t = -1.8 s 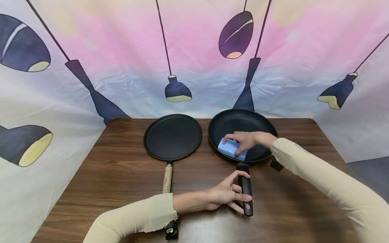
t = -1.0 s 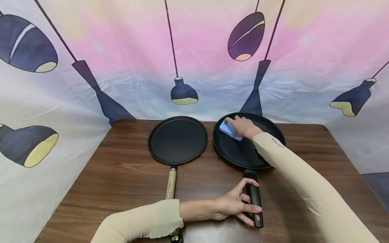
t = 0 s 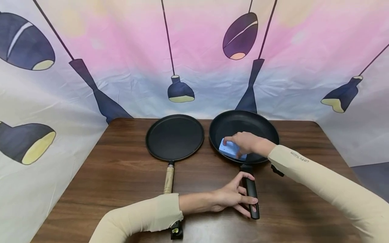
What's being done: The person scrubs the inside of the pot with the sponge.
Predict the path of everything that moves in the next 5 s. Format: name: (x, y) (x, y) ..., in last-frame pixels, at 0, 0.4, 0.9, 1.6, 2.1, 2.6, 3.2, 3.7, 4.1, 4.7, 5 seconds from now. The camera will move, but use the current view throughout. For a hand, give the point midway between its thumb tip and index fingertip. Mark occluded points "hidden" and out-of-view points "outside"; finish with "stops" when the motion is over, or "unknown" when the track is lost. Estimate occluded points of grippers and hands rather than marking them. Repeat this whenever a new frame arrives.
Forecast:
light blue sponge: (232, 149) (228, 133) (229, 130) (230, 138) (232, 128) (232, 133) (234, 136) (236, 125) (236, 130) (240, 151) (237, 134)
right hand: (225, 152) (222, 137) (223, 133) (223, 142) (225, 129) (225, 135) (228, 138) (232, 125) (231, 130) (233, 153) (231, 136)

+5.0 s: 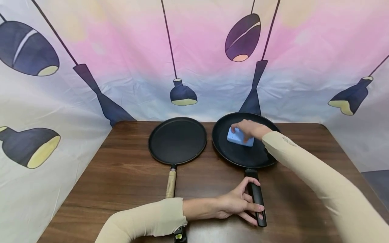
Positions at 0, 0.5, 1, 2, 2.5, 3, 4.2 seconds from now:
light blue sponge: (240, 137) (242, 129) (252, 157) (246, 131) (255, 152) (250, 142) (254, 151)
right hand: (234, 139) (236, 131) (247, 159) (240, 133) (250, 153) (246, 145) (248, 152)

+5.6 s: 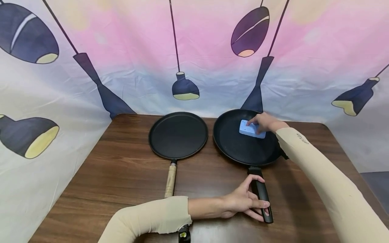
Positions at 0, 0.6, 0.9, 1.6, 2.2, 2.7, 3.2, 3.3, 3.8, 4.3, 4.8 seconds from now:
light blue sponge: (252, 129) (256, 144) (257, 148) (251, 126) (260, 143) (236, 145) (235, 122) (240, 119) (274, 125) (283, 149) (256, 159)
right hand: (248, 130) (250, 145) (251, 151) (246, 128) (254, 146) (232, 148) (232, 125) (237, 121) (271, 126) (274, 150) (248, 158)

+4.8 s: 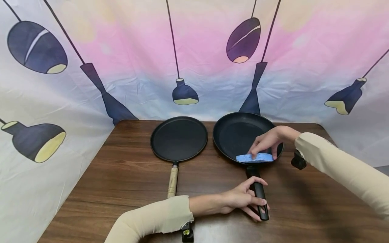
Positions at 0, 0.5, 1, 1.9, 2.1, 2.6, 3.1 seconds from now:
light blue sponge: (254, 158) (230, 146) (230, 127) (258, 147) (254, 149) (250, 146) (279, 123)
left hand: (262, 194) (262, 195) (262, 196) (262, 195) (262, 194) (262, 193) (250, 190)
right hand: (246, 157) (223, 143) (225, 126) (249, 147) (246, 150) (245, 148) (270, 123)

